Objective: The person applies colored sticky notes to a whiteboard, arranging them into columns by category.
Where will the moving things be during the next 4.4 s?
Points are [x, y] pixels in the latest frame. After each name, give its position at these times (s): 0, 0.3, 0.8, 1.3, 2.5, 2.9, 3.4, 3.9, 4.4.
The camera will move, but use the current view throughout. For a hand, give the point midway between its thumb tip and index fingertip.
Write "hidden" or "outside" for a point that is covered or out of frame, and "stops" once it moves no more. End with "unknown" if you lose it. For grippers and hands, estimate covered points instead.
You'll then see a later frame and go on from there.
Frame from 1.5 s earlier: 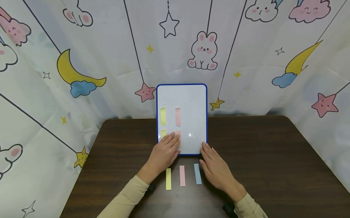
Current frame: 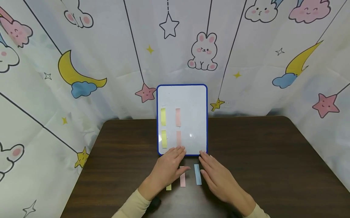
left hand: [189, 160] [194, 168] [199, 177] [200, 178] [200, 174] stops
right hand: [201, 165] [202, 170] [202, 181] [201, 183] [201, 178] [202, 177] [202, 177] [201, 181] [198, 183]

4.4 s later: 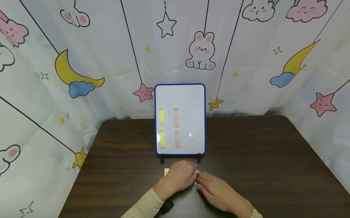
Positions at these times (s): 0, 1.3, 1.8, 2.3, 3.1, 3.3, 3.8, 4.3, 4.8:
light blue sticky note: [197, 171] [195, 161] [195, 157] [194, 144] [193, 131] [193, 129] [191, 118] stops
left hand: [198, 171] [197, 161] [196, 156] [195, 141] [194, 127] [193, 123] [191, 115] [192, 113] [194, 115]

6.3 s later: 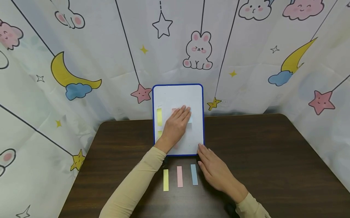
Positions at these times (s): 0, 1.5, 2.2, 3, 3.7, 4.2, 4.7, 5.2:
left hand: [189, 115] [191, 120] [192, 122] [194, 132] [195, 158] [196, 173] [197, 176] [197, 177]

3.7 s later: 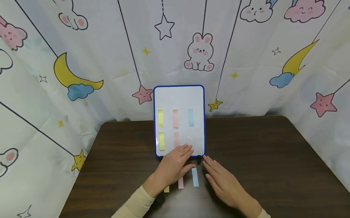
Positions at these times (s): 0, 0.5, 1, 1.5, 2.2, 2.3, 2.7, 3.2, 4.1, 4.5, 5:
light blue sticky note: [195, 176] [195, 176] [195, 177] [195, 177] [195, 176] [195, 176] [195, 176] [195, 175] [196, 174] [195, 171] [195, 167]
left hand: [196, 159] [197, 174] [198, 177] [198, 179] [197, 177] [197, 178] [197, 177] [199, 176] [198, 173] [197, 172] [197, 167]
right hand: [206, 170] [201, 180] [199, 184] [199, 185] [200, 182] [200, 182] [200, 182] [199, 180] [197, 185] stops

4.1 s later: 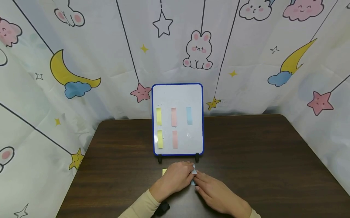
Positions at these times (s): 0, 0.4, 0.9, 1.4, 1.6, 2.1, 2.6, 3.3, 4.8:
light blue sticky note: [194, 172] [194, 170] [193, 165] [192, 163] [192, 160] [191, 153] [191, 144] [190, 138] [189, 139]
left hand: [196, 171] [195, 170] [195, 166] [194, 163] [194, 161] [192, 153] [191, 142] [190, 134] [189, 137]

